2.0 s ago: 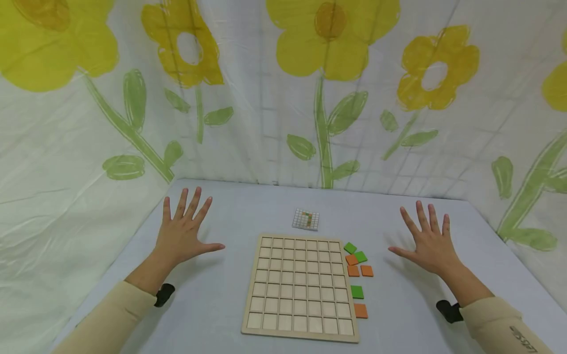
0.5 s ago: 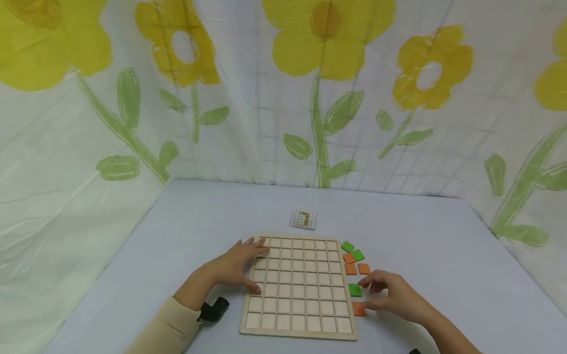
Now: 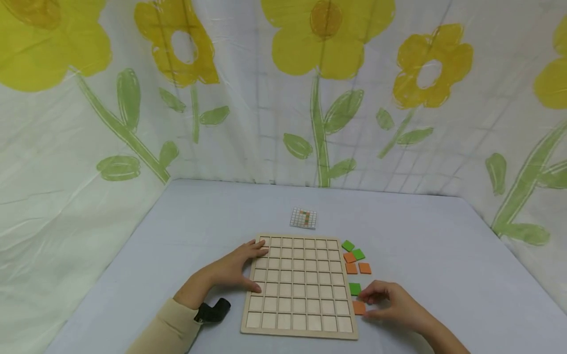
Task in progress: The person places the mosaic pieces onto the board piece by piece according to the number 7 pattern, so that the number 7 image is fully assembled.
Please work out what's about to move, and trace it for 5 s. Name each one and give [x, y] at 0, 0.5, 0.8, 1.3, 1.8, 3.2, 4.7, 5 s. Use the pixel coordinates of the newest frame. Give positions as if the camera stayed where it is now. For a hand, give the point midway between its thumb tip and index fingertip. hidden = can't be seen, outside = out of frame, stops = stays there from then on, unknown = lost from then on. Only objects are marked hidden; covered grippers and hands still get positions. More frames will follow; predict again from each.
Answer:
orange square tile: [359, 308] [359, 308] [360, 309] [353, 293] [323, 267] [286, 247] [286, 252] [286, 251]
right hand: [357, 308] [357, 310] [358, 311] [351, 295] [320, 270] [283, 248] [283, 253] [283, 252]

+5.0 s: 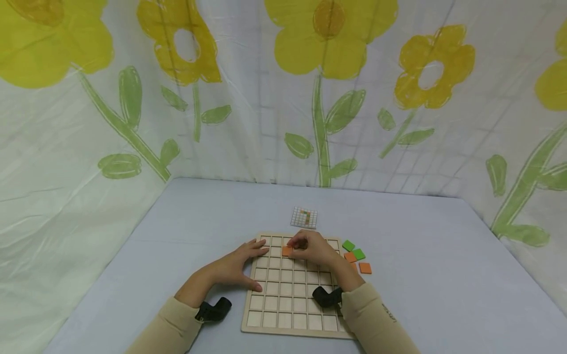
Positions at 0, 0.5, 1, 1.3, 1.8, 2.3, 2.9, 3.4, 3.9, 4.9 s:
green square tile: [355, 289] [355, 289] [355, 289] [355, 289] [355, 289] [355, 289] [356, 289] [356, 290] [356, 281] [320, 255]
right hand: [284, 252] [284, 245] [315, 256] [335, 268] [348, 280] [355, 289] [354, 290] [354, 290] [354, 282] [318, 257]

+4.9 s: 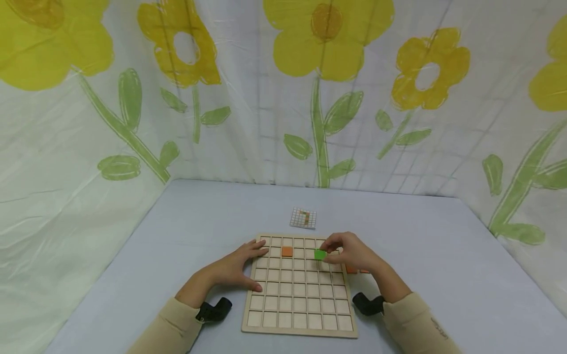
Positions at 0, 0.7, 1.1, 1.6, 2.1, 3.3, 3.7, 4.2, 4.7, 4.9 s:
green square tile: [320, 255] [300, 247] [299, 248] [297, 251] stops
right hand: [318, 257] [298, 249] [296, 250] [295, 252] [296, 253] [295, 253] [295, 252] [313, 246] [337, 252] [346, 254]

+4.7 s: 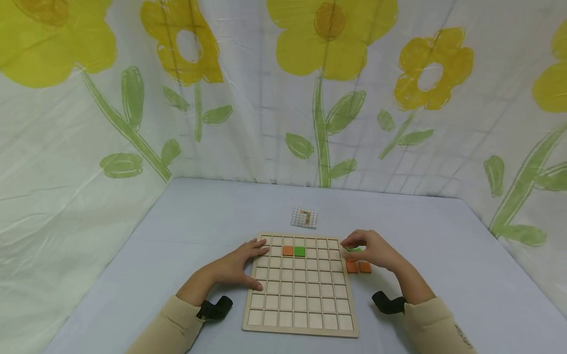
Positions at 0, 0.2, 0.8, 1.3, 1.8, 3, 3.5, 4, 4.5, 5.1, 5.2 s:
orange square tile: [365, 267] [365, 267] [365, 267] [366, 267] [365, 267] [345, 248] [325, 247] [315, 246] [311, 251] stops
right hand: [338, 251] [347, 253] [361, 261] [363, 268] [363, 268] [343, 251] [323, 249] [313, 248] [309, 252] stops

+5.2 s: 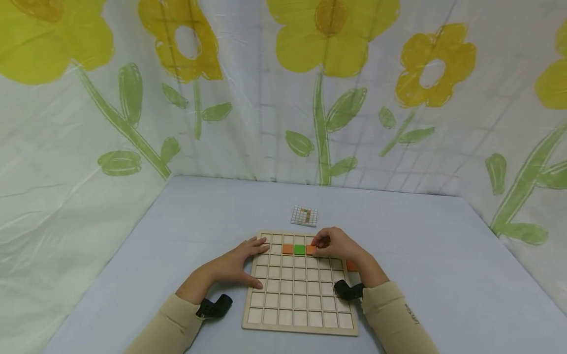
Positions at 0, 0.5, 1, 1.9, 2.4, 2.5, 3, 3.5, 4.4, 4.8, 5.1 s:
right hand: [309, 251] [309, 251] [309, 251] [313, 244] [333, 243] [337, 243] [351, 247] [355, 251] stops

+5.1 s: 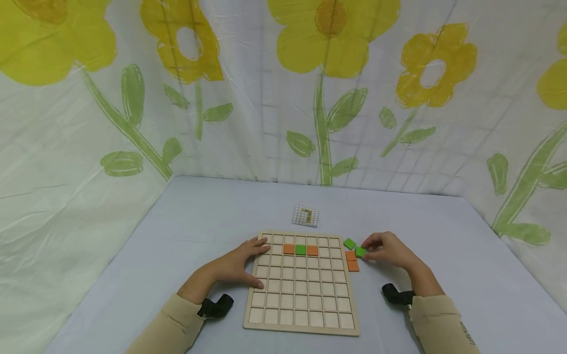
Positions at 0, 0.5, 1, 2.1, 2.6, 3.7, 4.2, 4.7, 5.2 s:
green square tile: [361, 252] [354, 250] [340, 250] [317, 250] [314, 256] [313, 261] stops
right hand: [359, 253] [352, 251] [338, 252] [315, 252] [312, 259] [310, 262] [310, 263] [310, 263] [310, 258]

